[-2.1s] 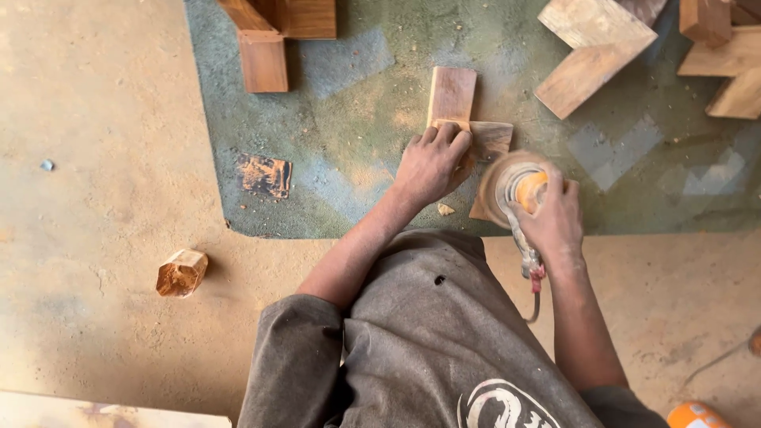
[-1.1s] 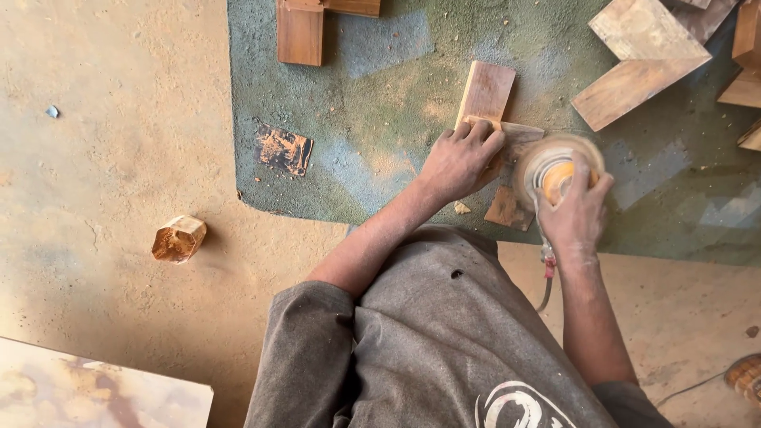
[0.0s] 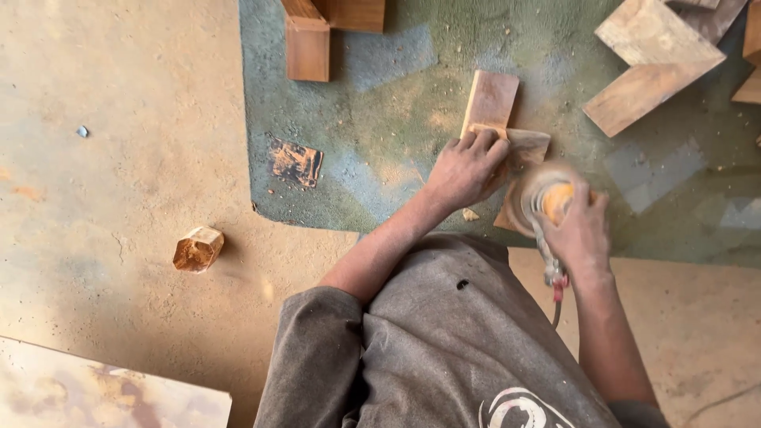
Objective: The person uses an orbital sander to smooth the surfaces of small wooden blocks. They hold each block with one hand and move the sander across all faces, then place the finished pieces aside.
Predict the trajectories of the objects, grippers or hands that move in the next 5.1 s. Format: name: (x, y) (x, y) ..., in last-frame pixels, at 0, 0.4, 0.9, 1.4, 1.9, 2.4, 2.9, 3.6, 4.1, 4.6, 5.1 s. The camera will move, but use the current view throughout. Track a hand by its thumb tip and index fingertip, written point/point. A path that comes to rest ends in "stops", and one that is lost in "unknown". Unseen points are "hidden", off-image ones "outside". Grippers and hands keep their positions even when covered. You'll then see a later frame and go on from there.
orange orbital sander: (551, 200) (560, 228) (544, 208) (516, 161) (526, 162) (585, 181) (535, 142) (507, 142) (549, 144) (508, 129) (571, 139)
three-armed wooden corner block: (497, 127) (491, 123) (454, 144) (461, 149) (459, 149) (464, 143) (461, 142) (456, 136) (472, 136) (464, 149) (482, 125)
left hand: (506, 170)/(502, 145) (489, 176)/(481, 144) (426, 185)/(416, 151) (476, 142)/(467, 131) (450, 143)/(460, 128) (445, 139)/(455, 124) (445, 137)/(451, 124) (464, 129)/(461, 108) (466, 128)/(467, 115) (477, 117)/(473, 102) (477, 120)/(477, 103)
right hand: (535, 218)/(577, 173) (544, 242)/(594, 212) (527, 228)/(576, 188) (501, 185)/(533, 131) (514, 192)/(542, 139) (563, 198)/(608, 147) (519, 168)/(550, 120) (504, 184)/(528, 116) (537, 181)/(566, 106) (506, 168)/(510, 97) (565, 176)/(592, 108)

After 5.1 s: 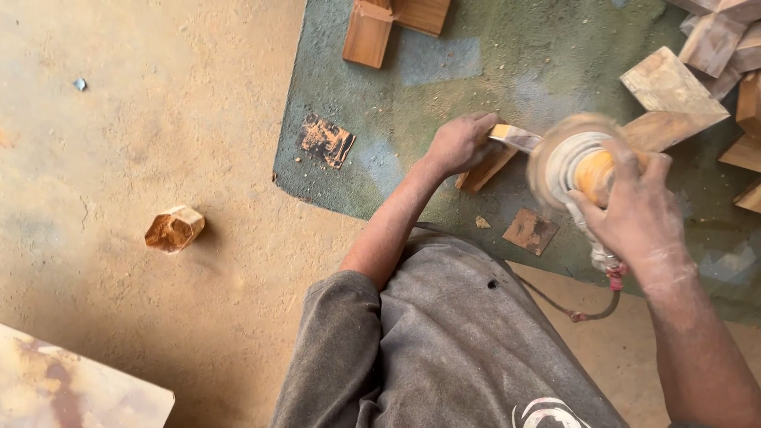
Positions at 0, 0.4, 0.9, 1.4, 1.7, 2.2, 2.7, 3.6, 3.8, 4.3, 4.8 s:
orange orbital sander: (586, 170) (568, 254) (593, 242) (525, 154) (532, 160) (520, 160) (578, 142) (640, 187) (612, 238) (558, 245) (553, 165)
three-armed wooden corner block: (502, 147) (517, 150) (488, 143) (472, 142) (481, 146) (475, 150) (505, 157) (500, 168) (495, 175) (488, 144) (477, 129)
left hand: (498, 142)/(501, 127) (518, 151)/(524, 124) (449, 162)/(451, 127) (465, 147)/(458, 137) (464, 150)/(463, 138) (475, 160)/(467, 143) (473, 152)/(473, 142) (490, 209)/(473, 189) (465, 201)/(463, 180) (475, 169)/(477, 148) (493, 155)/(487, 147)
right hand: (576, 204)/(608, 145) (559, 267)/(607, 239) (569, 263)/(630, 239) (514, 194)/(546, 129) (522, 193)/(559, 132) (500, 193)/(538, 141) (557, 172)/(610, 118) (619, 198)/(685, 163) (597, 246)/(656, 227) (542, 259)/(596, 232) (529, 187)/(581, 136)

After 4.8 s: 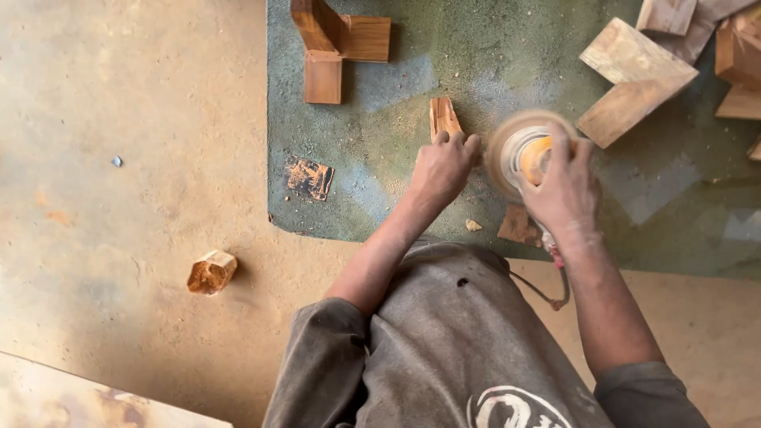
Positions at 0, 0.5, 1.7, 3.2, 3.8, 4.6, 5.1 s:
orange orbital sander: (534, 156) (511, 128) (560, 160) (615, 189) (584, 192) (637, 222) (574, 238)
three-armed wooden corner block: (454, 134) (450, 132) (463, 140) (456, 137) (493, 124) (470, 158) (444, 157)
left hand: (475, 156)/(468, 149) (469, 161)/(470, 151) (491, 157)/(484, 148) (454, 158)/(440, 138) (457, 156)/(457, 136) (434, 174)/(464, 154) (400, 162)/(413, 116)
right hand: (515, 181)/(555, 122) (498, 154)/(520, 100) (549, 178)/(591, 128) (597, 196)/(659, 166) (573, 212)/(627, 161) (620, 240)/(686, 213) (561, 258)/(614, 225)

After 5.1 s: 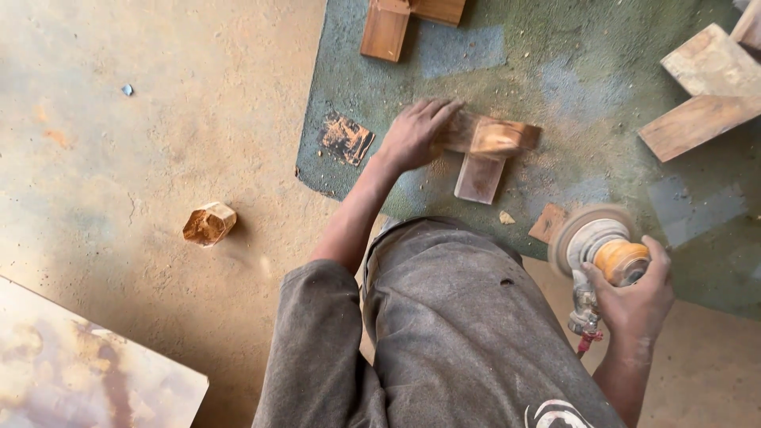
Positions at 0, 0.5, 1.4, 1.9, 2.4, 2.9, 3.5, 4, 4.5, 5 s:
orange orbital sander: (603, 252) (593, 203) (538, 161) (502, 189) (553, 190) (524, 168) (552, 191) (532, 168) (566, 191) (607, 222)
three-armed wooden corner block: (486, 145) (523, 155) (503, 150) (461, 153) (499, 159) (480, 155) (490, 152) (484, 151) (503, 153) (479, 167)
left hand: (437, 143)/(464, 95) (522, 171)/(547, 113) (508, 147)/(503, 128) (476, 130)/(467, 121) (498, 146)/(488, 132) (491, 140)/(484, 128) (483, 131)/(478, 122) (492, 136)/(485, 126) (497, 137)/(489, 128) (436, 154)/(425, 140)
right hand: (585, 270)/(648, 246) (575, 221)/(642, 177) (514, 187)/(556, 137) (494, 214)/(505, 165) (544, 221)/(561, 165) (512, 201)/(533, 147) (539, 221)/(579, 171) (512, 200)/(550, 148) (554, 225)/(593, 171) (590, 243)/(642, 201)

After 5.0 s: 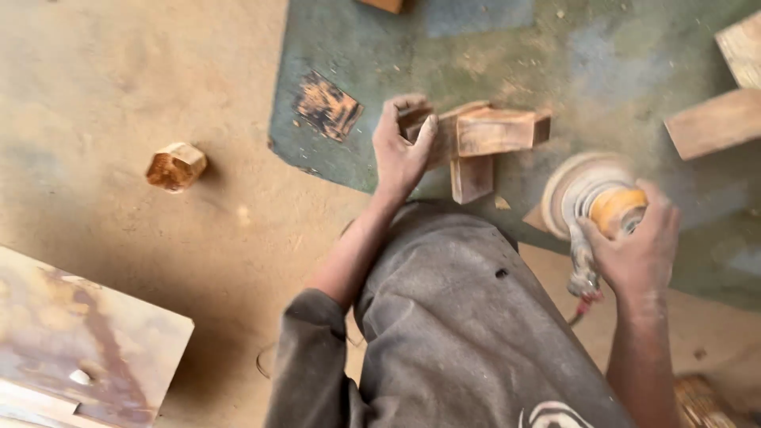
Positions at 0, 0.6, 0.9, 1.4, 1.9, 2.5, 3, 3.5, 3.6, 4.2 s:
orange orbital sander: (601, 204) (571, 153) (609, 135) (596, 109) (590, 124) (645, 157) (585, 198) (615, 214) (611, 207) (565, 183)
three-armed wooden corner block: (478, 139) (515, 131) (525, 129) (516, 134) (511, 133) (517, 128) (487, 131) (506, 130) (507, 128) (504, 134)
left hand: (432, 120)/(420, 102) (507, 141)/(511, 106) (507, 147)/(511, 123) (505, 149)/(508, 127) (499, 150)/(502, 128) (488, 138)/(492, 119) (445, 167)/(453, 118) (474, 143)/(470, 103) (474, 142)/(475, 105) (500, 166)/(503, 125)
right hand: (579, 224)/(642, 187) (554, 182)/(610, 124) (581, 156)/(649, 106) (570, 138)/(628, 76) (566, 156)/(621, 104) (620, 173)/(693, 128) (564, 214)/(627, 192) (584, 236)/(669, 208) (579, 231)/(664, 196) (545, 217)/(583, 152)

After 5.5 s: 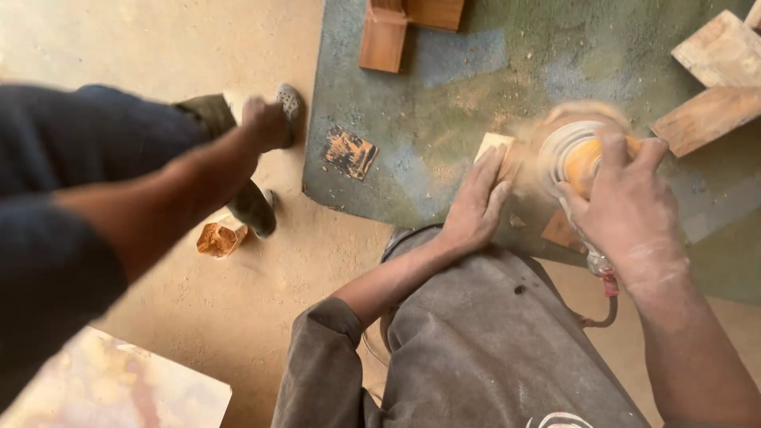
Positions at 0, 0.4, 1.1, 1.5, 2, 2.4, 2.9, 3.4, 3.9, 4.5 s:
orange orbital sander: (580, 158) (575, 183) (616, 214) (571, 208) (627, 231) (642, 240) (576, 201) (574, 197) (604, 225) (667, 222)
three-armed wooden corner block: (501, 160) (505, 160) (519, 171) (508, 165) (517, 173) (498, 165) (500, 158) (500, 164) (505, 169) (517, 168)
left hand: (506, 185)/(498, 146) (508, 184)/(501, 149) (511, 192)/(507, 161) (507, 192)/(504, 162) (493, 192)/(490, 164) (478, 187)/(458, 155) (508, 193)/(495, 153) (514, 198)/(499, 159) (507, 203)/(497, 167) (503, 191)/(493, 153)
right hand: (562, 193)/(611, 136) (561, 214)/(602, 155) (602, 250)/(643, 189) (574, 248)/(591, 193) (621, 273)/(650, 214) (624, 267)/(673, 217) (566, 242)/(589, 184) (563, 238)/(584, 178) (588, 274)/(629, 224) (648, 261)/(703, 215)

